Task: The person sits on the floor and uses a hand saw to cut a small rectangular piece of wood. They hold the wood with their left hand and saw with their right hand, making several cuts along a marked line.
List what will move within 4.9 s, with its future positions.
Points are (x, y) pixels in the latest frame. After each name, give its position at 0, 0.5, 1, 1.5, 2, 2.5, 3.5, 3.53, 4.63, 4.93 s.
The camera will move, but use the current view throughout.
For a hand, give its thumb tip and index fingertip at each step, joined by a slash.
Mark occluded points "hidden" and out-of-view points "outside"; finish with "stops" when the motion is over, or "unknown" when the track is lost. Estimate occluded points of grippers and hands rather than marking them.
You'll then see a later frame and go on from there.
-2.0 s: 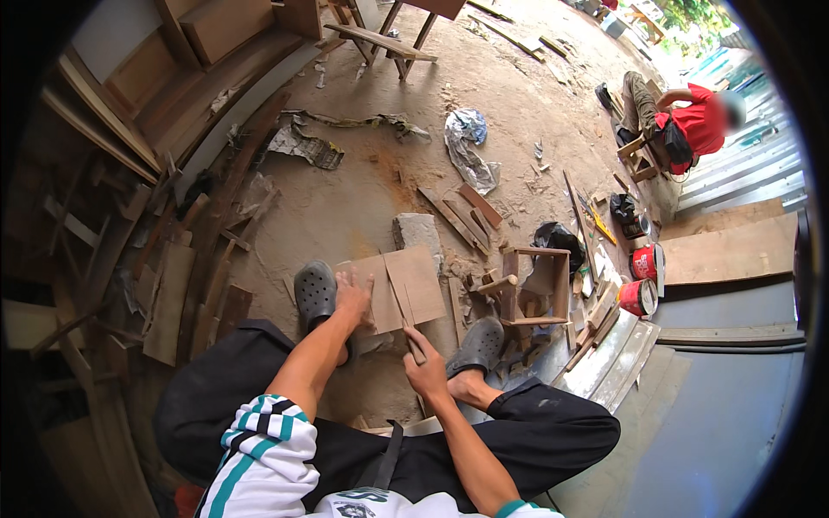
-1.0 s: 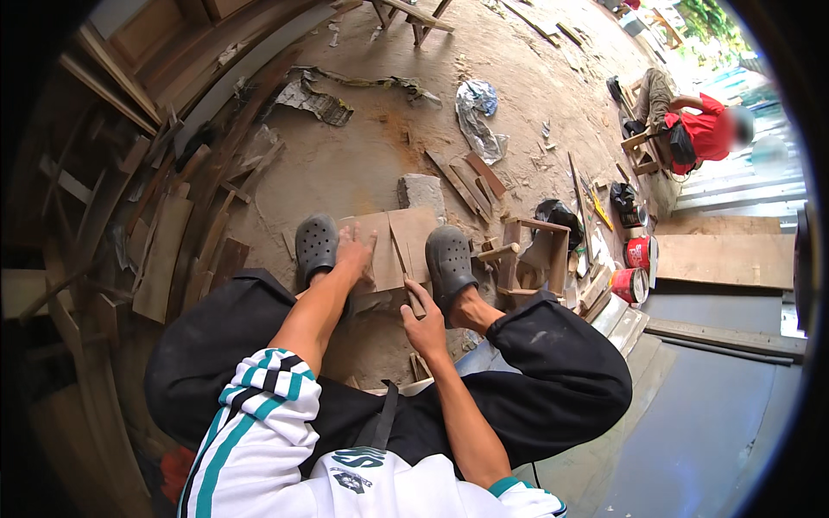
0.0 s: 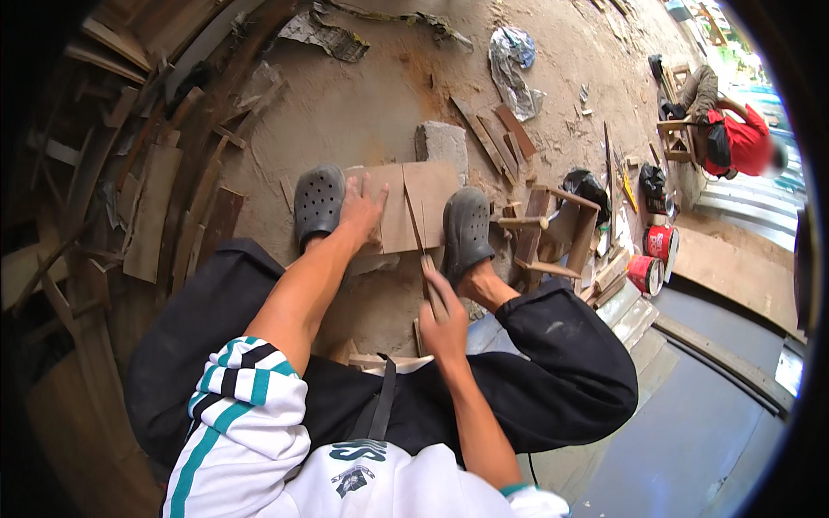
hand saw with wooden handle: (424, 254) (425, 247) (427, 284) (428, 281) (421, 237) (420, 252) (415, 304) (415, 291) (449, 284) (442, 284)
left hand: (375, 242)/(384, 184) (375, 241)/(384, 184) (373, 240)/(382, 182) (372, 239)/(381, 181) (378, 240)/(388, 180) (375, 242)/(385, 181) (373, 242)/(384, 180) (374, 243)/(385, 181) (387, 212)/(395, 181) (373, 218)/(379, 166)
right hand: (429, 303)/(429, 270) (429, 297)/(430, 264) (435, 334)/(433, 303) (434, 331)/(434, 299) (428, 290)/(429, 263) (430, 306)/(430, 277) (425, 352)/(424, 320) (422, 345)/(420, 313) (456, 341)/(458, 310) (448, 337)/(453, 303)

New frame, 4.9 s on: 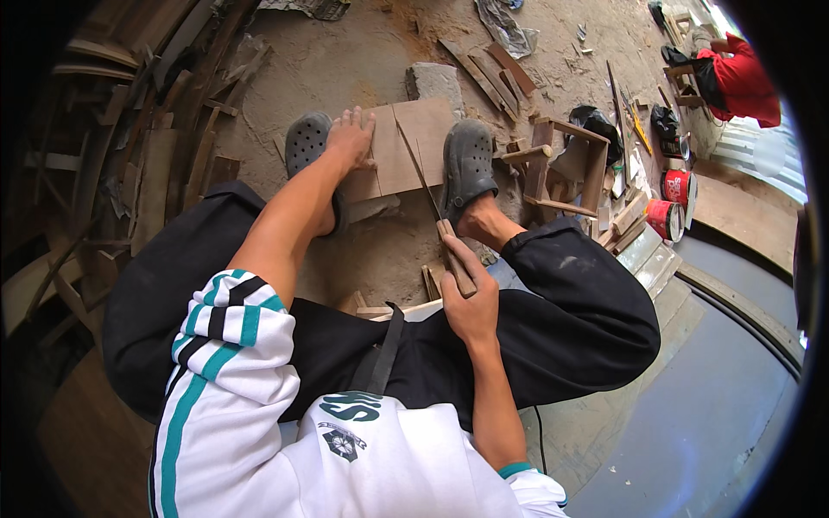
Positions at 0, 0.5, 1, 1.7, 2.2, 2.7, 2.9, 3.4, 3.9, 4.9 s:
hand saw with wooden handle: (438, 214) (418, 194) (420, 188) (415, 188) (415, 184) (425, 220) (416, 178) (419, 198) (429, 220) (416, 175)
right hand: (449, 272)/(451, 234) (427, 250)/(425, 216) (429, 241)/(428, 209) (422, 238)/(421, 205) (425, 230)/(424, 199) (436, 277)/(433, 245) (424, 222)/(427, 191) (429, 252)/(426, 217) (442, 278)/(439, 242) (426, 219)/(423, 188)

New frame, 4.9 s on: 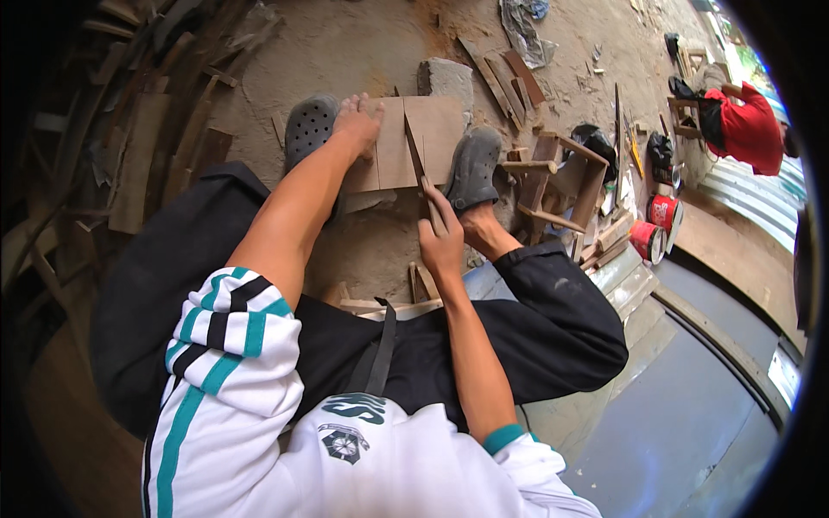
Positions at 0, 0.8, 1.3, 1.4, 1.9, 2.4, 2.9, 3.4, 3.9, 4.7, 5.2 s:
hand saw with wooden handle: (422, 176) (423, 188) (424, 187) (426, 227) (428, 232) (424, 192) (428, 195) (429, 231) (427, 228) (430, 236) (423, 191)
right hand: (426, 222)/(428, 190) (423, 237)/(429, 204) (419, 236)/(425, 202) (427, 281)/(432, 244) (428, 290)/(430, 255) (425, 251)/(428, 217) (431, 251)/(434, 218) (433, 295)/(436, 260) (431, 286)/(433, 252) (432, 295)/(435, 263) (428, 247)/(431, 214)

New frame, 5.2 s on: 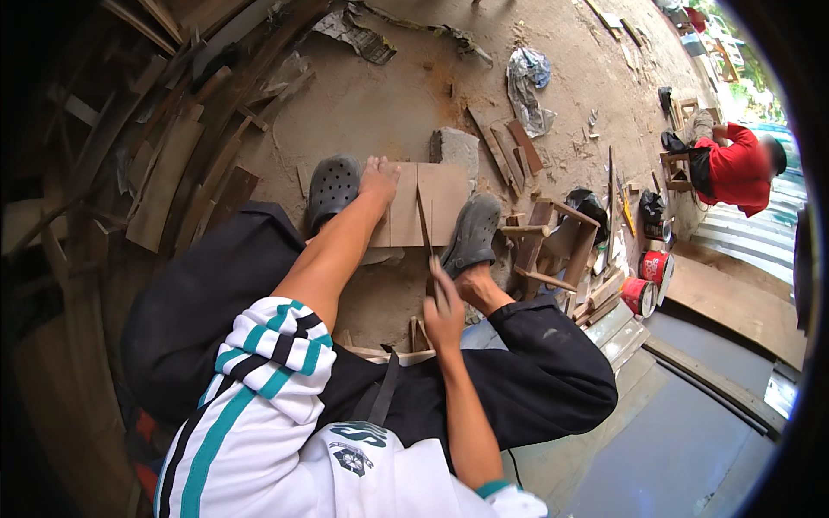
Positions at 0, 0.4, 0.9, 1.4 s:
left hand: (380, 216)/(395, 168) (384, 193)/(391, 172) (381, 216)/(391, 171) (377, 221)/(386, 175)

